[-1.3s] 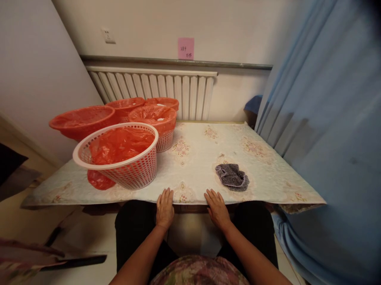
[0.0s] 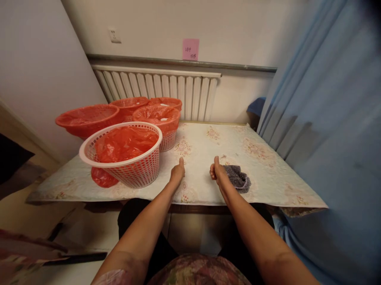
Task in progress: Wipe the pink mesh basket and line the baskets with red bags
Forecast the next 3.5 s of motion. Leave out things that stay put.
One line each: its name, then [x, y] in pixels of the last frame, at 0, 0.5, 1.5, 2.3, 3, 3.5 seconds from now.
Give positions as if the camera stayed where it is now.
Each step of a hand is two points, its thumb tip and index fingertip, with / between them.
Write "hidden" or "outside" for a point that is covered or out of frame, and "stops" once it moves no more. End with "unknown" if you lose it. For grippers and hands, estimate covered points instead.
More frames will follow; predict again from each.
gray cleaning cloth: [236, 179] [236, 179] [236, 179] [236, 179] [236, 179] [228, 176]
left hand: [181, 158]/[185, 173] [181, 158]/[185, 173] [180, 159]/[184, 174] [180, 161]/[184, 175] [182, 162]/[185, 176] [168, 175]/[172, 171]
right hand: [217, 157]/[212, 171] [216, 159]/[212, 171] [215, 160]/[212, 172] [216, 161]/[213, 173] [213, 162]/[210, 174] [229, 183]/[231, 174]

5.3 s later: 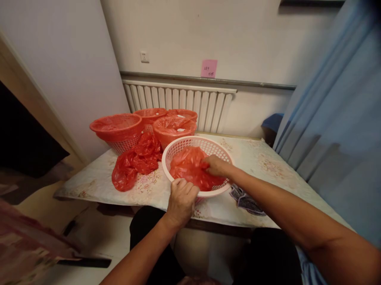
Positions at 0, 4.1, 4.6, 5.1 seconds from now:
pink mesh basket: [198, 168] [203, 191] [204, 179] [204, 179]
filled red plastic bag: [194, 168] [140, 147] [115, 195] [135, 195]
left hand: [194, 190]/[197, 196] [158, 192]/[155, 183] [61, 252]/[51, 246] [146, 209]/[144, 186]
right hand: [202, 168]/[204, 168] [164, 144]/[162, 131] [133, 181]/[130, 178] [137, 198]/[135, 200]

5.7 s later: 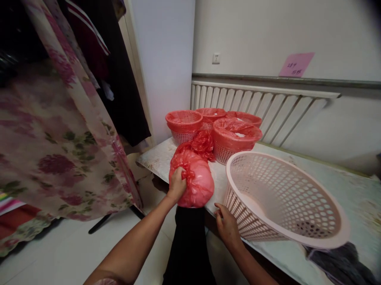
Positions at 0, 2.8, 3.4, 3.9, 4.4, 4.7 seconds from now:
pink mesh basket: [280, 199] [280, 199] [282, 191] [282, 191] [277, 191] [276, 191]
filled red plastic bag: [192, 180] [164, 146] stops
gray cleaning cloth: [339, 264] [339, 264] [339, 264] [336, 247] outside [323, 212]
left hand: [181, 178]/[186, 175] [210, 182]/[206, 171] [304, 230]/[296, 226] [298, 227]/[293, 233] [296, 227]/[290, 232] [296, 227]/[290, 231]

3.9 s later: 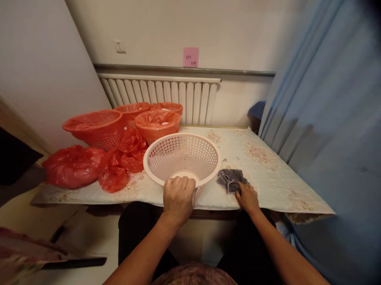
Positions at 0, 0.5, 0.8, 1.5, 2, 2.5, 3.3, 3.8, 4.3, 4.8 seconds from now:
pink mesh basket: [182, 163] [179, 164] [179, 165] [184, 167] [189, 162] [189, 156] [190, 158] [189, 162] [194, 159] [190, 160]
gray cleaning cloth: [232, 180] [232, 160] [207, 165] [214, 155] [221, 160] [204, 141] [158, 154] [168, 150] [209, 143] [223, 149]
left hand: [194, 184]/[192, 189] [193, 184]/[191, 190] [192, 184]/[190, 189] [174, 178]/[176, 181] [207, 182]/[206, 182] [189, 173]/[189, 176] [187, 175]/[187, 179] [183, 181]/[182, 183] [185, 178]/[185, 180] [189, 173]/[190, 176]
right hand: [238, 190]/[238, 182] [240, 171]/[240, 163] [210, 167]/[208, 160] [217, 152]/[215, 149] [225, 156]/[223, 151] [210, 139]/[205, 134] [161, 165]/[151, 167] [169, 145]/[160, 142] [205, 136]/[204, 133] [229, 145]/[225, 142]

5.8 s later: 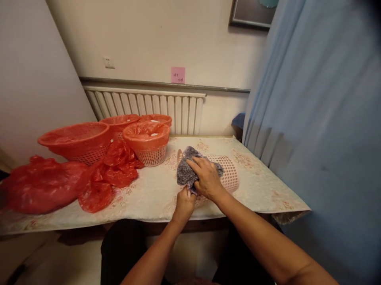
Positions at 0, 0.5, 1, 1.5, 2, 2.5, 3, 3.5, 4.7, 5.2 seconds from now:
pink mesh basket: [208, 174] [189, 174] [188, 174] [191, 173] [188, 173] [186, 175] stops
gray cleaning cloth: [192, 168] [187, 167] [211, 167] [181, 174] [213, 168] [184, 175] [201, 169] [207, 170] [201, 167] [202, 167]
left hand: [194, 192]/[195, 188] [185, 192]/[185, 188] [185, 194]/[186, 189] [182, 193]/[183, 185] [182, 197]/[182, 192] [184, 198]/[186, 194] [179, 195]/[180, 192] [178, 194]/[178, 194] [176, 198]/[177, 192] [179, 201]/[180, 194]
right hand: [198, 179]/[187, 161] [195, 178]/[186, 164] [216, 176]/[212, 162] [188, 187]/[180, 170] [220, 178]/[214, 164] [193, 186]/[185, 169] [209, 177]/[202, 165] [211, 181]/[205, 165] [208, 176]/[201, 163] [207, 174]/[201, 161]

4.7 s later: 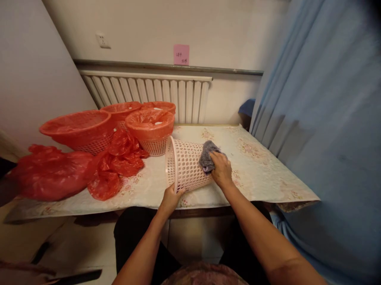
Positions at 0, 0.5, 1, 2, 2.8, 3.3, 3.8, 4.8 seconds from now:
pink mesh basket: [192, 165] [194, 167] [199, 168] [193, 165] [194, 164] [198, 169] [199, 170] [195, 169]
gray cleaning cloth: [209, 157] [210, 157] [186, 166] [213, 158] [218, 158] [187, 156] [189, 162] [205, 161]
left hand: [184, 189]/[184, 182] [187, 191]/[188, 184] [191, 181]/[190, 175] [185, 187]/[185, 182] [184, 179]/[185, 174] [188, 182]/[187, 175] [187, 188]/[184, 180] [181, 190]/[182, 183]
right hand: [216, 166]/[209, 153] [216, 165]/[209, 151] [194, 182]/[182, 163] [215, 165]/[208, 152] [224, 170]/[219, 156] [191, 166]/[180, 151] [191, 182]/[180, 165] [205, 169]/[198, 160]

